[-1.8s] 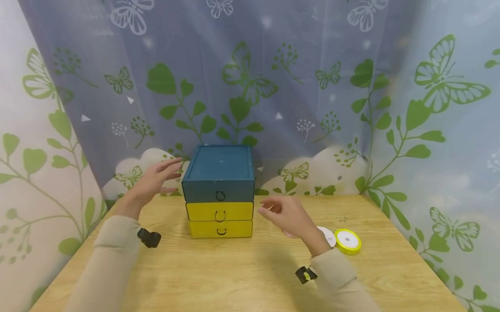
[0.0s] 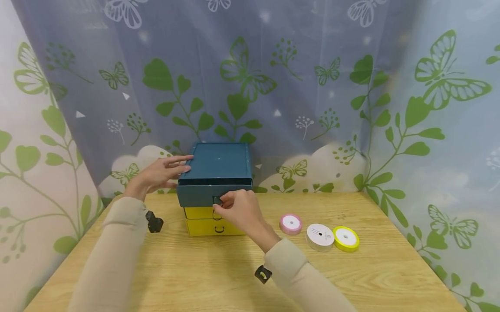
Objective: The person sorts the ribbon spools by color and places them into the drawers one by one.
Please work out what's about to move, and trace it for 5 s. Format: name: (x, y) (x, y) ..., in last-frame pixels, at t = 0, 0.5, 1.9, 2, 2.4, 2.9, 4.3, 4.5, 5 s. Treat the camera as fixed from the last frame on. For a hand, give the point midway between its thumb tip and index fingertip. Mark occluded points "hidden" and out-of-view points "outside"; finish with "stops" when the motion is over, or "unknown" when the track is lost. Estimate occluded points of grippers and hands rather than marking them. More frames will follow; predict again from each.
blue drawer: (214, 192) (212, 204) (212, 212) stops
yellow ribbon spool: (346, 238) (346, 238) (346, 238) (346, 238) (346, 238) (346, 238) (346, 238) (346, 237) (345, 224)
right hand: (218, 202) (215, 221) (217, 237) (219, 237) (253, 233) (307, 213) (338, 235) (340, 234) (338, 221)

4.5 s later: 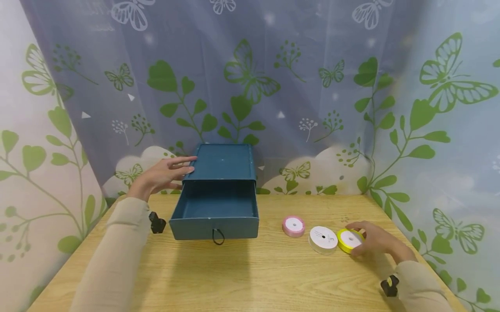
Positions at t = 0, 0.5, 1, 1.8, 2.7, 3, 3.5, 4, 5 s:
yellow ribbon spool: (350, 240) (349, 227) (327, 210) (284, 193) (245, 185) (229, 186) (216, 192) (213, 200) (215, 210)
right hand: (344, 237) (342, 223) (321, 208) (281, 193) (244, 185) (230, 187) (217, 192) (214, 198) (216, 197)

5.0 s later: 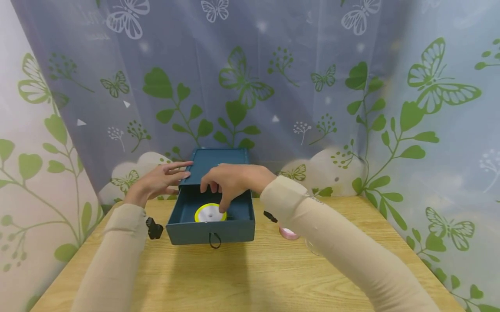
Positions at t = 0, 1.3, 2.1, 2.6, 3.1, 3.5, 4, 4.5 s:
blue drawer: (212, 218) (212, 218) (212, 218) (212, 218) (211, 216) (212, 215) (213, 211) (213, 206)
right hand: (212, 200) (215, 225) (220, 241) (215, 244) (216, 244) (219, 236) (221, 228) (222, 220)

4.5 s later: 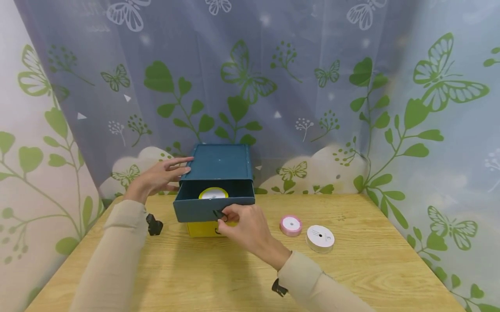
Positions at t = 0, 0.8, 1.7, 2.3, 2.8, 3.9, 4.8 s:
blue drawer: (214, 203) (216, 195) (216, 190) stops
yellow drawer: (203, 224) (203, 224) (203, 224) (203, 224) (203, 224) (218, 211) (219, 214)
right hand: (223, 216) (223, 204) (223, 196) (223, 200) (222, 211) (220, 213) (218, 220)

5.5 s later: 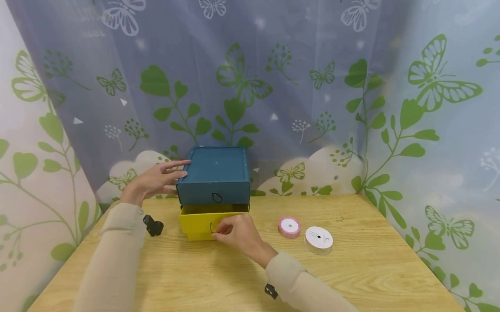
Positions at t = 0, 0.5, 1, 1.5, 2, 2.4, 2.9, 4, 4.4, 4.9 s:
yellow drawer: (214, 221) (213, 226) (212, 234) stops
right hand: (216, 231) (216, 242) (215, 259) (212, 266) (217, 262) (246, 239) (290, 225) (315, 233) (315, 236) (314, 237)

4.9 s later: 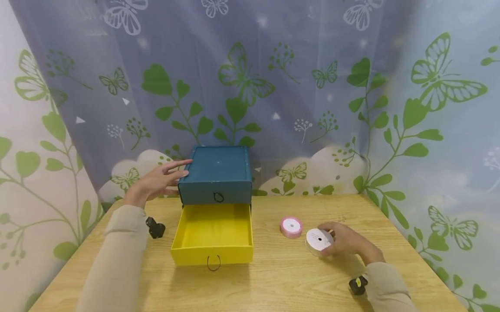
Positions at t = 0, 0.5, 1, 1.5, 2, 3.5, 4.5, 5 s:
white ribbon spool: (320, 241) (314, 241) (300, 238) (284, 231) (258, 224) (224, 229) (222, 231) (222, 235)
right hand: (316, 237) (311, 236) (298, 232) (282, 226) (258, 219) (225, 224) stops

